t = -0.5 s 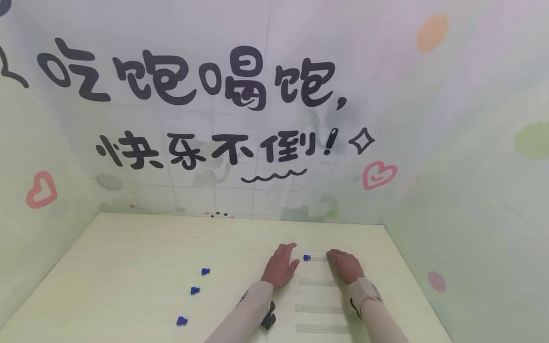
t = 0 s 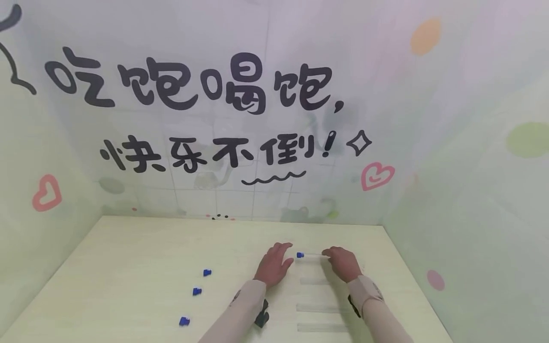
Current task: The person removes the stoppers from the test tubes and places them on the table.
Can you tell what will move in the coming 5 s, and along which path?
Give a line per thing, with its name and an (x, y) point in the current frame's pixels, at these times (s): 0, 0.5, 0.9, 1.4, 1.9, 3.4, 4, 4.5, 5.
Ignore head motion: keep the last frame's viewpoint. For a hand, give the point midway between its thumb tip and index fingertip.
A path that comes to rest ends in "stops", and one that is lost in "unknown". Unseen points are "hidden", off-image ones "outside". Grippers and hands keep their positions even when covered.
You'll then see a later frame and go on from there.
clear glass test tube: (320, 255) (308, 254) (305, 256) (296, 260) (288, 261) (297, 255) (308, 254) (316, 258) (318, 263)
blue test tube stopper: (300, 255) (287, 253) (284, 256) (277, 258) (269, 260) (252, 248) (226, 247) (209, 248) (204, 254)
left hand: (285, 251) (277, 253) (277, 260) (269, 263) (259, 261) (247, 248) (220, 247) (204, 248) (198, 255)
right hand: (319, 257) (307, 255) (305, 256) (298, 262) (292, 261) (298, 257) (308, 257) (317, 260) (319, 264)

